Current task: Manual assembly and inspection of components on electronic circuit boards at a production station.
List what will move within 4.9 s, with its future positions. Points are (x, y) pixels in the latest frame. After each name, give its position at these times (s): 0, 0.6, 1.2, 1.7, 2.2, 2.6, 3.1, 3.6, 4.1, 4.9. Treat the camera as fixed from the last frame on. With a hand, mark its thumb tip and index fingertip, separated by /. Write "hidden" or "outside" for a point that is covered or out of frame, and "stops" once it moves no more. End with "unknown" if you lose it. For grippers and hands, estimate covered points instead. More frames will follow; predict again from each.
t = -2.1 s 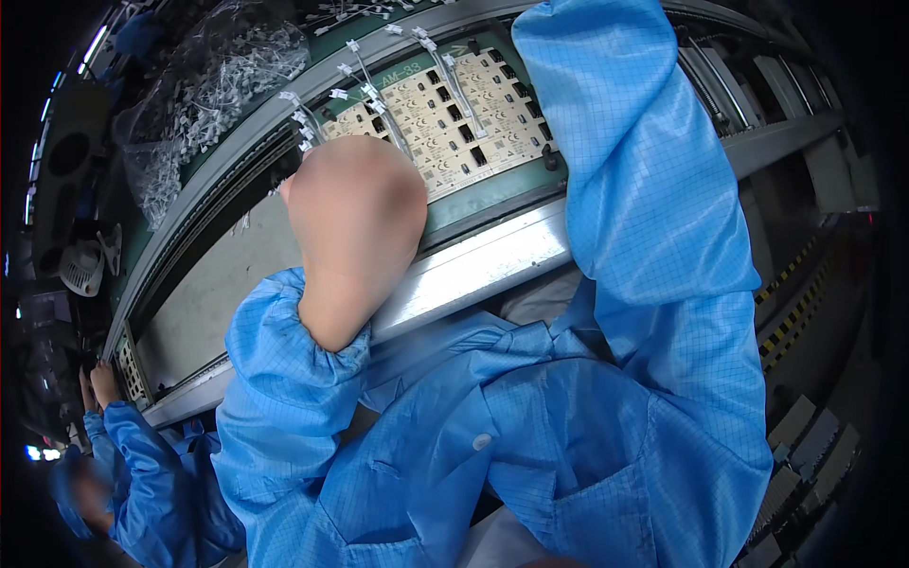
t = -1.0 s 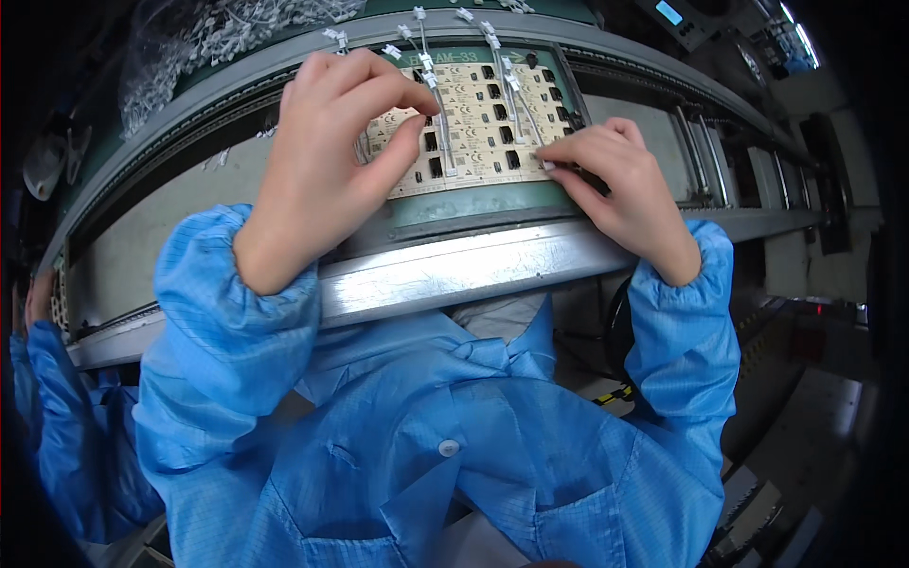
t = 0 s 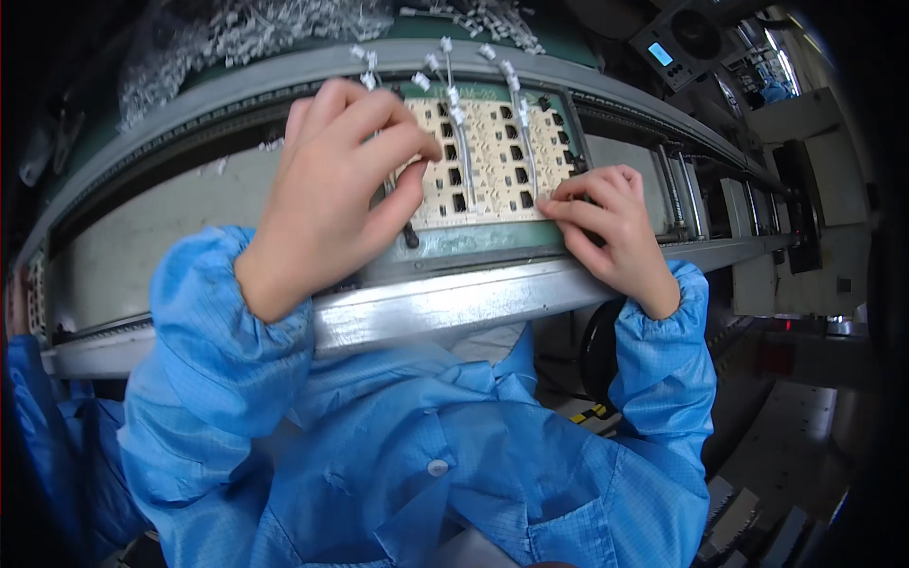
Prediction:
bunch of grey wires with white connectors: (516, 102) (490, 114) (491, 113) (499, 115) (509, 119) (517, 120) (514, 136) (521, 119) stops
bunch of grey wires with white connectors: (456, 111) (456, 111) (456, 111) (456, 111) (456, 111) (456, 111) (456, 111) (456, 111) (433, 119) (457, 143)
left hand: (405, 167)/(427, 154) (504, 76)/(477, 55) (505, 79)/(517, 68) (505, 85)/(509, 68) (503, 75)/(506, 61) (508, 80)/(513, 69) (512, 92)/(517, 91) (448, 32)/(426, 22) (422, 61)/(402, 54) (480, 89)/(482, 81)
right hand: (571, 216)/(556, 203) (567, 59)/(556, 51) (522, 77)/(504, 56) (510, 59)/(497, 56) (503, 62)/(482, 51) (530, 67)/(523, 60) (539, 91)/(540, 86) (544, 86)/(537, 83) (539, 83)/(533, 79) (560, 65)/(551, 65)

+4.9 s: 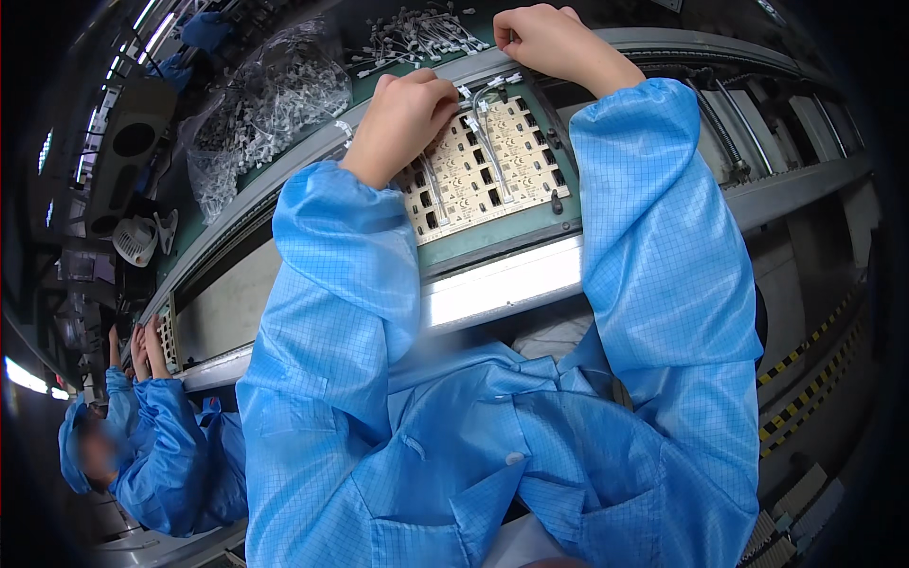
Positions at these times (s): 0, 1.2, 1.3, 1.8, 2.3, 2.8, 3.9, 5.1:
bunch of grey wires with white connectors: (428, 168) (420, 148) stops
bunch of grey wires with white connectors: hidden (358, 176) (359, 174) (360, 178) (366, 183) (369, 188) stops
left hand: (451, 105)/(451, 98) (348, 133)/(352, 125) (354, 130)/(358, 123) (375, 127)/(377, 122) (386, 125)/(397, 117) (367, 128)/(394, 112) (379, 125)/(384, 118) (367, 135)/(389, 122)

